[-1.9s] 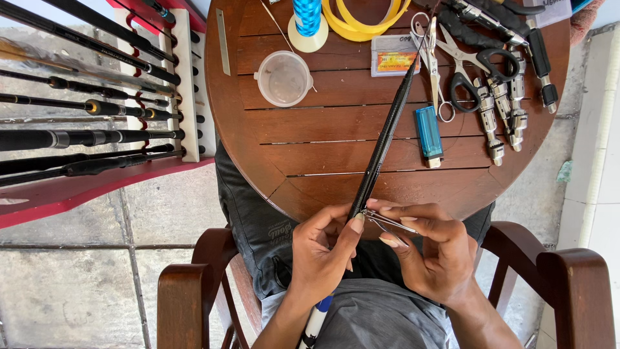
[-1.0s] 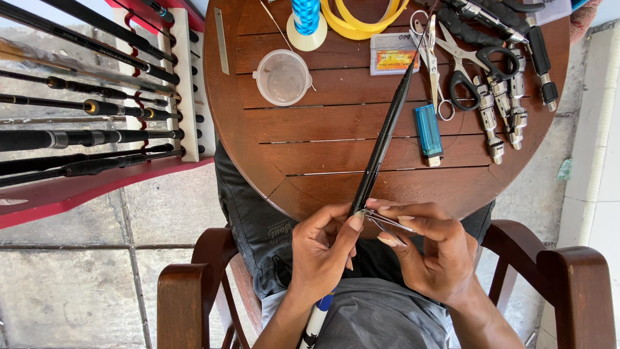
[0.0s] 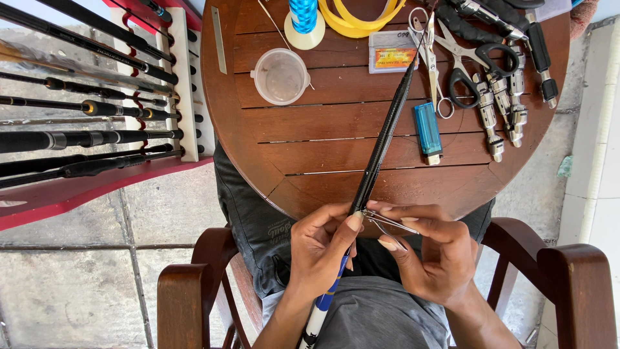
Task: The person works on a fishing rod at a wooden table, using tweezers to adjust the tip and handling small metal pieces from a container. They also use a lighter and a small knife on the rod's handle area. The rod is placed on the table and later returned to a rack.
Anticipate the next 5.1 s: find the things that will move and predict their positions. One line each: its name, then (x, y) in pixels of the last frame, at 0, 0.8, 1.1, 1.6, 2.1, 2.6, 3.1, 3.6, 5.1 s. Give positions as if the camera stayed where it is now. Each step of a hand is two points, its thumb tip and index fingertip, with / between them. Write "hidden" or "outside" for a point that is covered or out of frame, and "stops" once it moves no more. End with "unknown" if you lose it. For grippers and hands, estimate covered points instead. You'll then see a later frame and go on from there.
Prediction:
silver nail clipper with open lever: (389, 222) (387, 222) (387, 222) (395, 222) (388, 223) (388, 223) (404, 220) (417, 216) (391, 226)
right hand: (388, 244)/(413, 226) (384, 241)/(408, 225) (385, 240)/(408, 223) (392, 245)/(416, 220) (385, 243)/(396, 218) (388, 241)/(410, 226) (402, 242)/(435, 225) (413, 239)/(446, 220) (388, 241)/(411, 230)

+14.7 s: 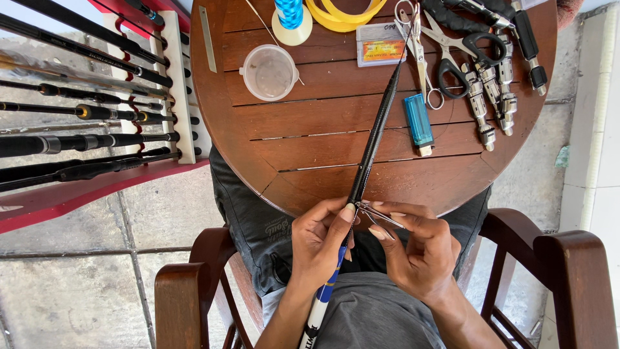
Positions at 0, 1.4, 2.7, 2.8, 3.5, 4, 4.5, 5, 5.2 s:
black telescopic fishing rod with blue and white handle: (354, 200) (354, 200) (355, 197) (355, 197) (363, 201) (365, 204) stops
silver nail clipper with open lever: (380, 215) (381, 215) (407, 170) (412, 175) stops
left hand: (350, 211)/(357, 202) (352, 212)/(359, 203) (358, 211)/(361, 199) (357, 212)/(360, 199) (369, 222)/(363, 194) (366, 223)/(369, 205) (369, 222)/(373, 211) (367, 217)/(373, 213) (367, 217)/(374, 212)
right hand: (376, 230)/(400, 220) (377, 232)/(405, 219) (396, 178)/(399, 178) (399, 189)/(394, 182) (375, 234)/(388, 219) (406, 199)/(397, 183) (384, 192)/(371, 195) stops

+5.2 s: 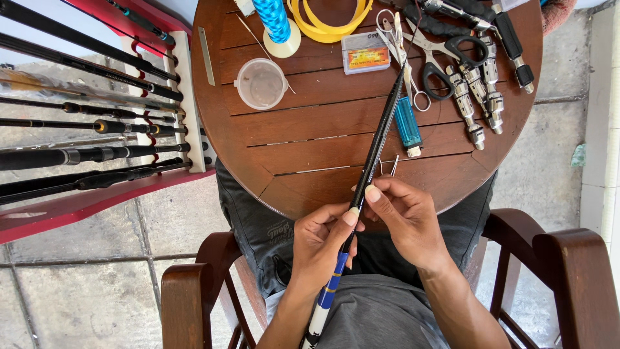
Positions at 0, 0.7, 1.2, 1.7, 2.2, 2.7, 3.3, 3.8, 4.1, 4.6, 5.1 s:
black telescopic fishing rod with blue and white handle: (356, 202) (356, 202) (355, 202) (356, 202) (356, 202) (349, 203) (345, 203) (341, 205) (343, 205) (348, 210) (350, 212)
left hand: (354, 214)/(362, 210) (353, 214)/(361, 210) (353, 213)/(361, 210) (353, 214)/(362, 212) (353, 215)/(362, 210) (363, 225)/(352, 200) (368, 232)/(346, 199) (365, 229)/(341, 197) (367, 229)/(344, 196) (309, 186)/(342, 189) (342, 250)/(349, 246)
right hand: (369, 193)/(360, 195) (368, 192)/(358, 195) (369, 191)/(358, 198) (369, 192)/(358, 197) (368, 191)/(359, 199) (372, 229)/(374, 212) (373, 234)/(377, 240) (368, 232)/(374, 238) (371, 233)/(374, 239) (360, 213)/(358, 195) (346, 230)/(356, 226)

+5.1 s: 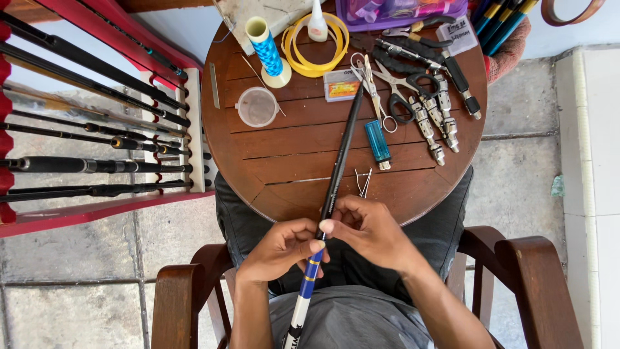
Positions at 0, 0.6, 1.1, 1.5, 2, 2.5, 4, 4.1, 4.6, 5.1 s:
black telescopic fishing rod with blue and white handle: (327, 211) (318, 202) (309, 202) (302, 199) (298, 198) (298, 197) (325, 200) (327, 202) (332, 207) (328, 211)
left hand: (319, 244)/(326, 243) (313, 239)/(317, 229) (305, 235)/(307, 236) (299, 231)/(302, 233) (295, 229)/(298, 231) (295, 230)/(296, 232) (320, 224)/(326, 223) (322, 225)/(328, 225) (322, 226)/(340, 229) (330, 223)/(319, 188)
right hand: (323, 225)/(332, 225) (371, 149)/(369, 153) (380, 147)/(388, 131) (357, 113)/(364, 96) (342, 109)/(352, 71) (349, 95)/(366, 55) (361, 142)/(350, 144) (350, 154)/(332, 156) (348, 181)/(329, 184) (341, 190)/(325, 192)

